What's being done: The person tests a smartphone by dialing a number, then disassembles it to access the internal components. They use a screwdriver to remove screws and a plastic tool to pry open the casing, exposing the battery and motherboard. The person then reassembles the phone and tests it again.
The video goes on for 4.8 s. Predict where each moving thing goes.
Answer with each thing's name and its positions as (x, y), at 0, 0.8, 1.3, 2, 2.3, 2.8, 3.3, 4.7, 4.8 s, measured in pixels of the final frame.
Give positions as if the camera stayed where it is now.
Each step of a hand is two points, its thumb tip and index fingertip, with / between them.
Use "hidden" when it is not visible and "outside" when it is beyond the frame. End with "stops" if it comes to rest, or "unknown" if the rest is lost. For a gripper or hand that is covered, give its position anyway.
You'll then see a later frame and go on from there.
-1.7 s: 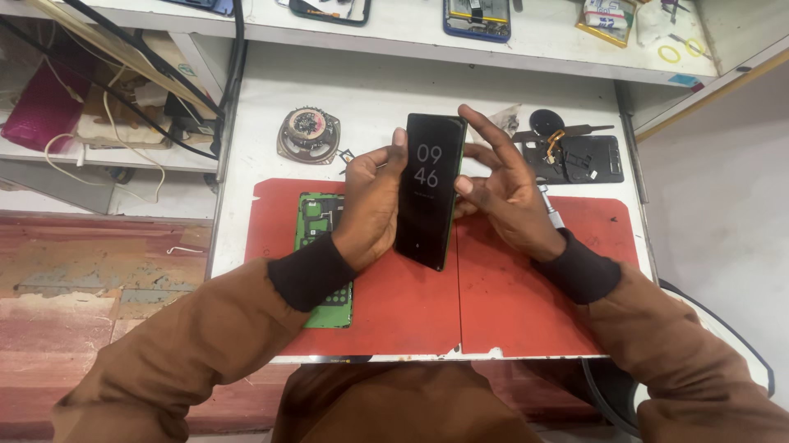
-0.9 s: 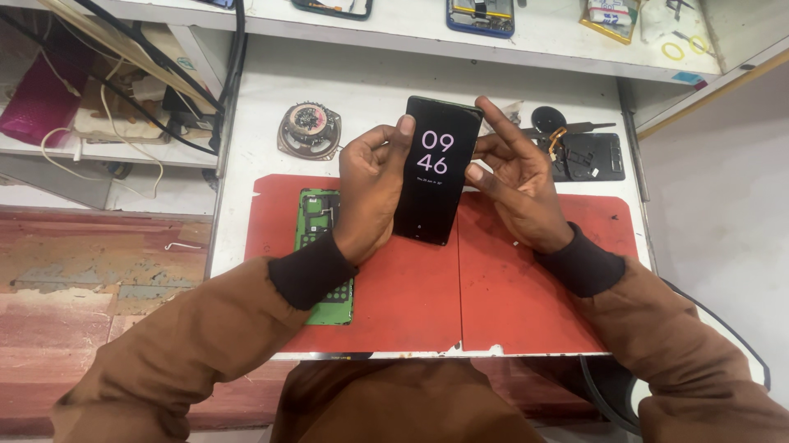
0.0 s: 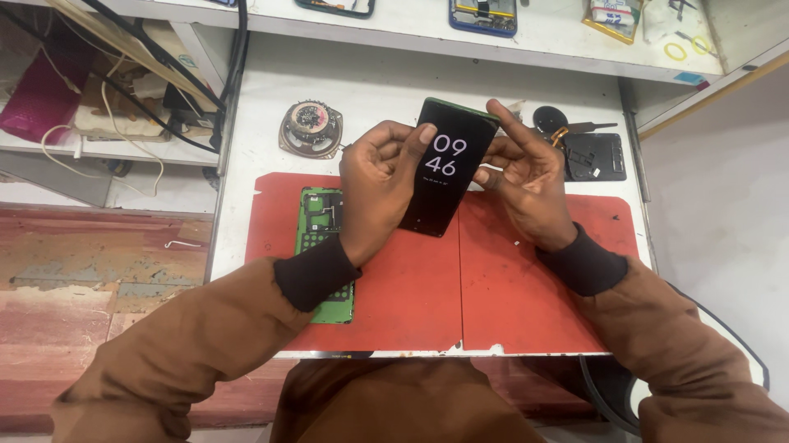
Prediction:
left hand: (427, 129)/(430, 145) (413, 122)/(419, 145) (403, 116)/(420, 143) (414, 120)/(431, 145) stops
right hand: (473, 174)/(490, 101) (466, 178)/(486, 95) (456, 170)/(488, 93) (454, 184)/(490, 95) (449, 195)/(490, 97) (435, 228)/(496, 90) (438, 227)/(498, 96) (439, 203)/(503, 101) (437, 222)/(438, 174)

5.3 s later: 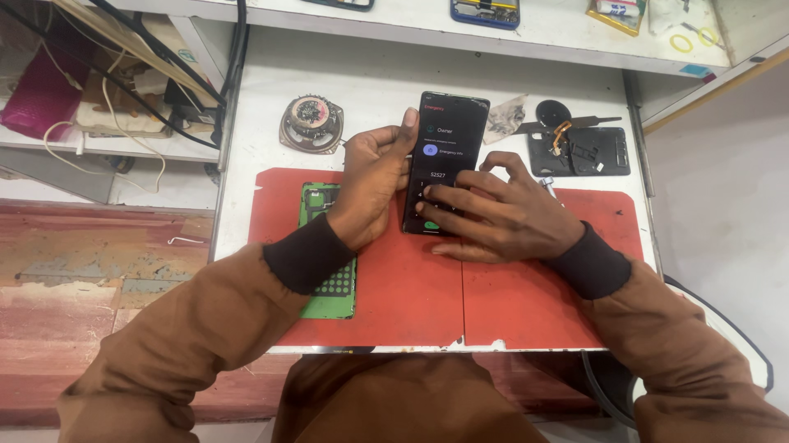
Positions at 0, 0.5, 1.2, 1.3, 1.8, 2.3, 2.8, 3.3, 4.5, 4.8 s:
right hand: (438, 249)/(426, 210) (453, 251)/(449, 214) (442, 266)/(425, 211) (440, 271)/(421, 213) (448, 282)/(422, 219) (444, 264)/(427, 202) (453, 255)/(443, 210) (486, 235)/(471, 189) (464, 186)/(510, 92) (481, 173)/(498, 85)

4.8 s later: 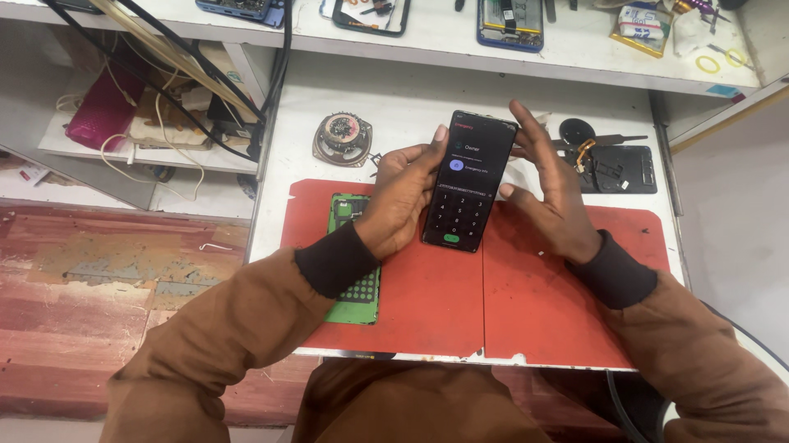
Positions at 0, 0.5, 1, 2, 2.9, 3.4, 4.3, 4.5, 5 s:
green-edged smartphone with open back: (469, 181) (468, 182) (467, 184) (483, 183) (481, 234) (480, 235) (478, 235) (473, 237) (466, 239)
left hand: (440, 132)/(462, 155) (440, 135)/(461, 154) (439, 134)/(462, 157) (464, 151)/(484, 161) (475, 258)/(476, 214) (472, 259)/(469, 217) (455, 249)/(467, 208) (454, 244)/(463, 208) (449, 237)/(443, 196)
right hand: (500, 187)/(518, 105) (491, 194)/(514, 107) (488, 196)/(508, 110) (464, 216)/(540, 109) (483, 281)/(472, 134) (482, 281)/(465, 141) (481, 270)/(462, 147) (478, 271)/(455, 145) (467, 273)/(453, 147)

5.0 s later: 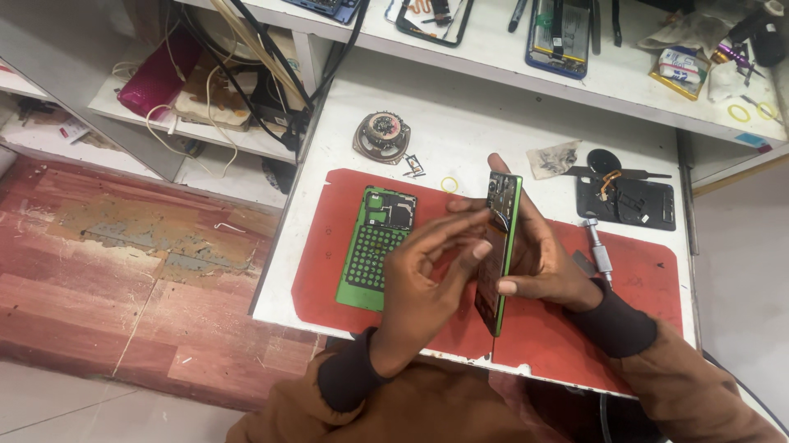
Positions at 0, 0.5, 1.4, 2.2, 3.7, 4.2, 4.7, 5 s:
green-edged smartphone with open back: (499, 251) (502, 244) (501, 243) (506, 235) (470, 223) (466, 222) stops
left hand: (486, 247)/(485, 208) (498, 264)/(498, 223) (490, 250)/(498, 223) (510, 329)/(505, 221) (448, 246)/(444, 230) (445, 244)/(440, 231) (443, 248)/(440, 232) (435, 248)/(432, 232)
right hand: (496, 284)/(496, 161) (494, 276)/(504, 151) (485, 275)/(521, 151) (499, 270)/(522, 152) (453, 263)/(500, 171) (446, 272)/(488, 211) (448, 274)/(481, 212) (447, 274)/(487, 208)

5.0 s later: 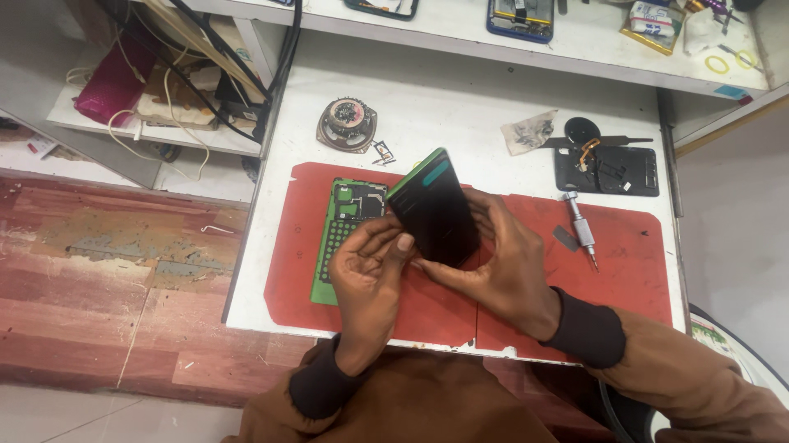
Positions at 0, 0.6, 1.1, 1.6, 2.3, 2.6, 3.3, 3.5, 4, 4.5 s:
green-edged smartphone with open back: (435, 212) (435, 222) (437, 217) (430, 220) (438, 210) (455, 214) (405, 233) (397, 248) (417, 277) (308, 240)
left hand: (408, 238)/(405, 221) (409, 248)/(402, 223) (416, 249)/(403, 248) (412, 252)/(396, 254) (423, 258)/(414, 248) (441, 267)/(439, 218) (397, 223)/(388, 181) (369, 231)/(386, 186) (386, 223)/(424, 215) (241, 191)/(317, 179)
right hand: (423, 264)/(457, 191) (437, 256)/(473, 191) (428, 274)/(468, 190) (425, 276)/(462, 187) (434, 279)/(455, 180) (468, 251)/(450, 185) (454, 229)/(448, 283) (455, 212)/(456, 186) (465, 197)/(439, 179) (565, 237)/(584, 230)

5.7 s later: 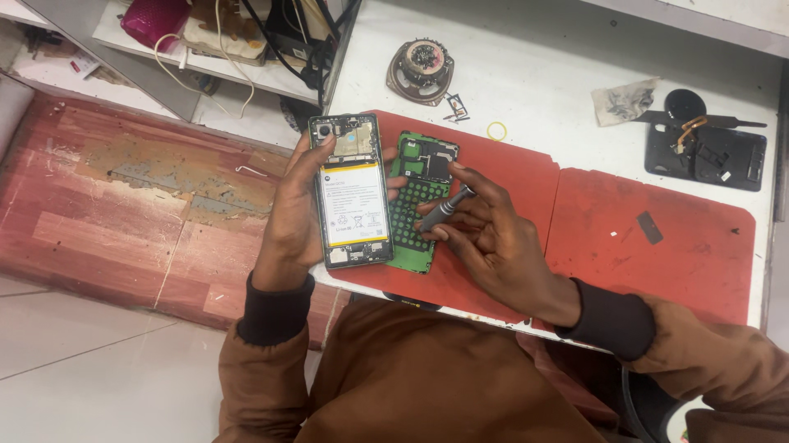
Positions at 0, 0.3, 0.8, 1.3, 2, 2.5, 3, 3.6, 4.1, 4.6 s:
green-edged smartphone with open back: (351, 191) (353, 192) (497, 269) (492, 266) (491, 268) (491, 267) (491, 271) (491, 275) stops
silver precision screwdriver: (443, 212) (470, 186) (544, 165) (536, 171) (529, 176) (516, 206) stops
left hand: (326, 136)/(354, 122) (325, 139)/(358, 122) (447, 199)/(515, 191) (448, 198)/(517, 219) (449, 202)/(517, 222) (453, 201)/(518, 218) (454, 199)/(515, 217) (462, 199)/(518, 226) (471, 208)/(513, 212) (467, 200)/(518, 224)
right hand: (445, 230)/(456, 166) (473, 203)/(499, 129) (532, 188)/(584, 101) (523, 195)/(572, 111) (515, 201)/(565, 116) (525, 222)/(518, 187) (521, 216)/(505, 192) (523, 217)/(508, 197) (523, 213)/(507, 198) (515, 217)/(512, 190)

